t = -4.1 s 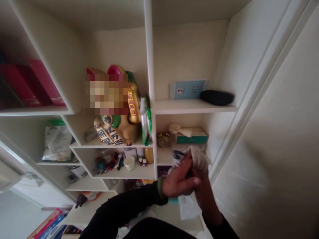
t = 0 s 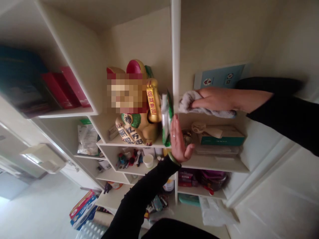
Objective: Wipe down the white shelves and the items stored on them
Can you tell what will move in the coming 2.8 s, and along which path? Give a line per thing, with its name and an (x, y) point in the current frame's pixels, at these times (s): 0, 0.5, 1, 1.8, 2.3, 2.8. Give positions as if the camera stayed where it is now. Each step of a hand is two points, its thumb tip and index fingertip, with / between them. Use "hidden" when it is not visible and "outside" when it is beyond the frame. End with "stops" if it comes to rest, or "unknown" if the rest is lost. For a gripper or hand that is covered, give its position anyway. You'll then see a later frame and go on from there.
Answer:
light grey cleaning cloth: hidden hidden (215, 112) (215, 113) (236, 101) (188, 97)
left hand: (195, 147)/(178, 120) (201, 152)/(178, 119) (196, 141)/(184, 116) (195, 142)/(181, 117) (193, 145)/(179, 118) (186, 150)/(175, 118)

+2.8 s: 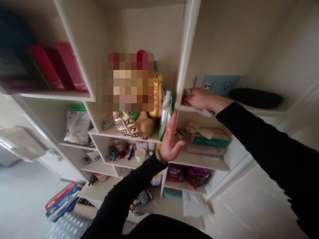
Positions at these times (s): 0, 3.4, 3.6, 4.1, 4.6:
light grey cleaning cloth: (188, 97) (276, 66) (237, 88) (266, 93) outside
black oval case: (256, 98) (230, 83) (222, 74) (246, 67) (286, 76)
light blue booklet: (218, 84) hidden hidden hidden (232, 98)
left hand: (183, 145)/(177, 114) (221, 75)/(237, 71) (211, 72)/(223, 70) (240, 73)/(237, 59) (222, 100)/(227, 92)
right hand: (180, 99)/(180, 103) (287, 34)/(260, 48) (236, 83)/(234, 77) (253, 84)/(257, 73) (300, 89)/(309, 76)

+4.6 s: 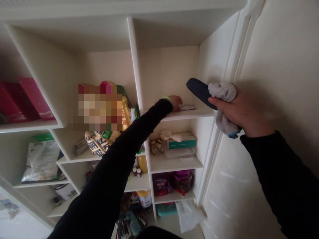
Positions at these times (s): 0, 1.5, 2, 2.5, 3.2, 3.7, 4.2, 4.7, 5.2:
light grey cleaning cloth: (224, 103) (203, 105) (198, 105) (196, 104) (208, 109) (183, 141) (184, 166) (183, 182) (190, 179)
black oval case: (203, 92) (192, 104) (189, 105) (189, 105) (198, 104) (201, 105) (197, 107) stops
light blue booklet: (185, 108) (184, 98) (180, 98) (175, 101) stops
small white handheld fan: hidden hidden hidden hidden hidden (169, 137) (170, 136) (178, 143) (169, 142)
left hand: (180, 110)/(182, 104) (179, 98)/(183, 100) (182, 96)/(185, 96) (183, 105)/(187, 104) (197, 108)/(189, 107) (194, 107)/(191, 101) (188, 152)/(190, 145) (181, 153)/(178, 150) (173, 149)/(175, 152)
right hand: (208, 100)/(211, 91) (199, 110)/(203, 102) (194, 108)/(200, 103) (193, 107)/(200, 102) (209, 111)/(212, 106) (181, 141)/(181, 133) (178, 140)/(177, 134) (181, 155)/(179, 154) (189, 162)/(188, 159)

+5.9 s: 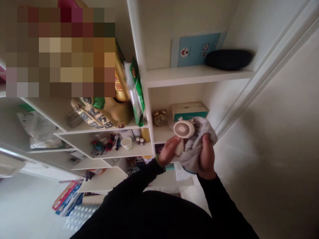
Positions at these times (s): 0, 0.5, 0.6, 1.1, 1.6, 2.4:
light grey cleaning cloth: (196, 145) (194, 143) (194, 146) (189, 127) (197, 131) (192, 136)
small white handheld fan: (183, 131) (186, 135) (187, 137) (185, 131) (183, 126) (181, 137)
left hand: (181, 135)/(186, 141) (182, 138)/(187, 145) (187, 142)/(187, 144) (181, 133)/(180, 137) (179, 132)/(176, 132) (180, 145)/(178, 136)
right hand: (205, 130)/(190, 131) (194, 125)/(189, 126) (195, 124)/(191, 124) (178, 135)/(192, 118) (192, 131)/(190, 125) (194, 126)/(190, 126)

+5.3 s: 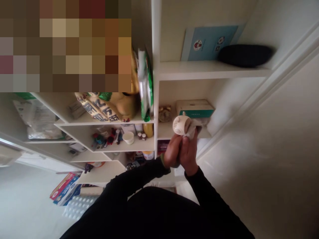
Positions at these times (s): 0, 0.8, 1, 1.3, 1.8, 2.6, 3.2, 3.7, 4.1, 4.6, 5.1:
light grey cleaning cloth: (191, 131) (193, 136) (180, 155) (209, 137) (187, 152) (176, 162) (178, 160) (177, 162) (177, 167) (175, 157) (180, 156)
small white handheld fan: (181, 126) (181, 127) (176, 125) (183, 129) (179, 141) (176, 152) (175, 151) (174, 151) (169, 152) (168, 151) (167, 145)
left hand: (188, 137)/(188, 140) (190, 136)/(190, 130) (185, 132)/(184, 130) (190, 137)/(184, 126) (185, 148)/(178, 133) (180, 165)/(176, 147) (180, 163)/(175, 145) (178, 164)/(173, 144) (170, 162)/(171, 147) (174, 162)/(172, 147) (165, 149)/(173, 154)
right hand: (182, 137)/(191, 123) (181, 141)/(181, 131) (182, 145)/(181, 139) (217, 132)/(216, 124) (189, 140)/(186, 130) (177, 162)/(173, 152) (183, 160)/(176, 150) (182, 159)/(175, 150) (180, 161)/(178, 152) (175, 151)/(173, 138) (178, 158)/(179, 142)

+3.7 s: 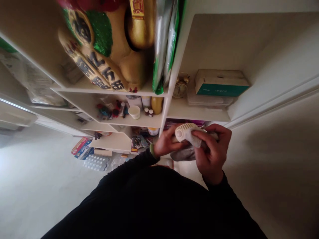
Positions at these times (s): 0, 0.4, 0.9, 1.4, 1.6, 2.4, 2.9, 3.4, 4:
light grey cleaning cloth: (189, 145) (187, 149) (190, 140) (195, 139) (194, 129) (187, 131) (197, 141) (193, 144) (189, 152)
small white handheld fan: (185, 131) (179, 132) (179, 131) (179, 125) (178, 124) (188, 123) (187, 127) stops
left hand: (188, 146)/(186, 124) (180, 143)/(181, 127) (186, 144)/(184, 128) (177, 129)/(184, 135) (182, 130)/(185, 123) (190, 136)/(187, 122) (190, 141)/(187, 119) (187, 139)/(186, 119) (185, 134)/(186, 118)
right hand: (196, 142)/(190, 131) (191, 143)/(191, 133) (190, 133)/(192, 118) (192, 141)/(197, 124) (192, 132)/(197, 114) (185, 138)/(179, 129) (203, 135)/(203, 126) (200, 131)/(195, 116) (195, 131)/(191, 119)

